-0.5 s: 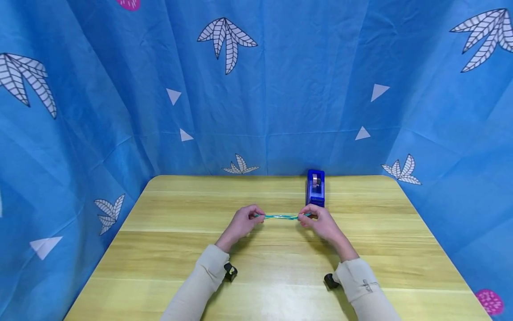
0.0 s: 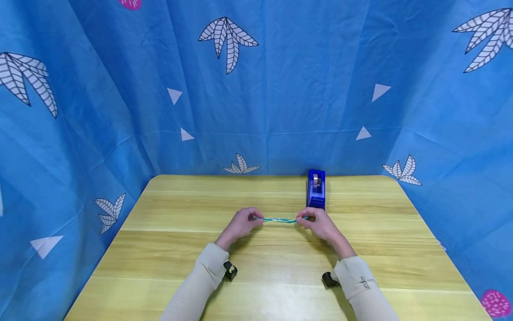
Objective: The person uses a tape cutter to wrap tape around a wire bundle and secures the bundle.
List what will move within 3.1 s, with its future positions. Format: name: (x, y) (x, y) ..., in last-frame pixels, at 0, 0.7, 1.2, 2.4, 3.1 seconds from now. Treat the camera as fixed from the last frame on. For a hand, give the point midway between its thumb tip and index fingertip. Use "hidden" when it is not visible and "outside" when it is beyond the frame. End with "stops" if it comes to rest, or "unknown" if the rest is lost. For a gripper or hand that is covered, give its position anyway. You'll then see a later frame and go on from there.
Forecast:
left hand: (265, 219) (264, 222) (265, 224) (252, 216) (211, 192)
right hand: (298, 218) (297, 222) (296, 225) (310, 219) (350, 194)

